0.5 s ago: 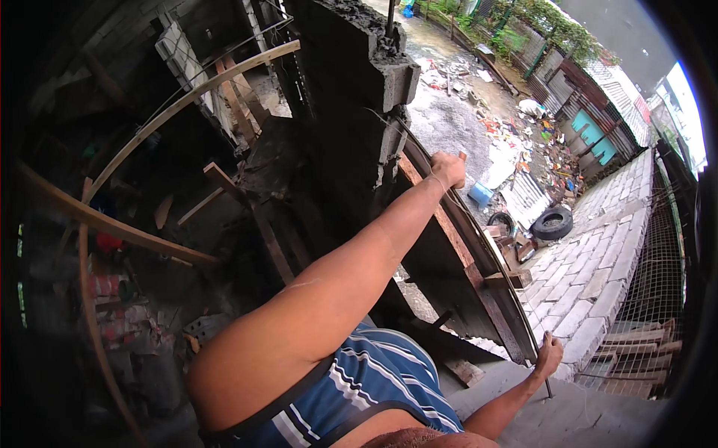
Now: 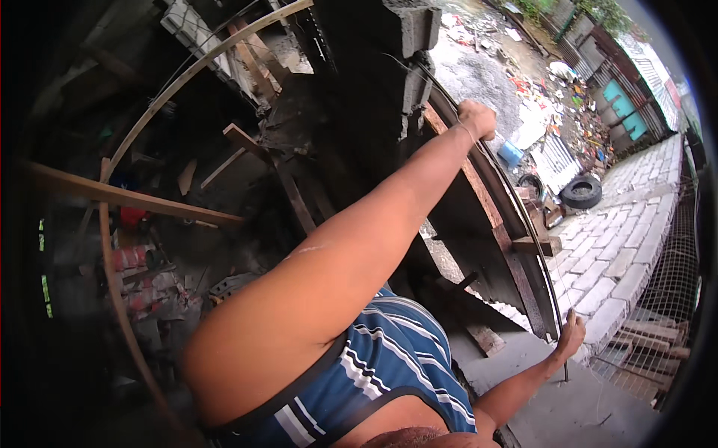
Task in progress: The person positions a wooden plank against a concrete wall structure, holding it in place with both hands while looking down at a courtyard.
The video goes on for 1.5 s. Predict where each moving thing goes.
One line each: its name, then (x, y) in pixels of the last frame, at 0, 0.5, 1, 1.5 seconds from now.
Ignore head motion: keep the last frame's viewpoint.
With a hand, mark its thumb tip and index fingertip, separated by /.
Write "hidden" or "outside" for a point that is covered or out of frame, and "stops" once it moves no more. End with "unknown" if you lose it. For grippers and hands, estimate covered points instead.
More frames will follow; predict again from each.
left hand: (483, 130)/(481, 123) (495, 119)/(488, 115) (482, 163)/(482, 125) (298, 291)/(290, 295)
right hand: (573, 306)/(569, 320) (575, 308)/(570, 317) (573, 320)/(580, 307) (577, 314)/(575, 316)

